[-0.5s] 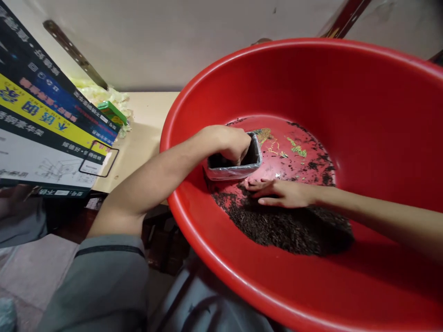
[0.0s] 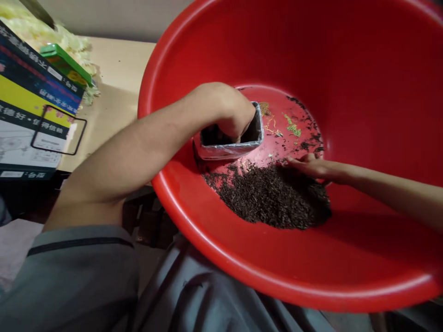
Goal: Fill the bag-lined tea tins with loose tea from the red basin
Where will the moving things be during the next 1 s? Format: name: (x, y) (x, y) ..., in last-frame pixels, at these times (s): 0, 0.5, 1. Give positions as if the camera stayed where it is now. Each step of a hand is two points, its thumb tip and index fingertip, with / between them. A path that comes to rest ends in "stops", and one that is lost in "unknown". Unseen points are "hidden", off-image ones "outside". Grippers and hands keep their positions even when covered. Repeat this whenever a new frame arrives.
handful of dark loose tea: hidden (264, 184) (293, 113)
left hand: (232, 142)/(232, 142) (234, 141)/(232, 138) (240, 62)/(238, 79)
right hand: (289, 162)/(286, 169) (252, 190)/(250, 182) (271, 126)/(274, 124)

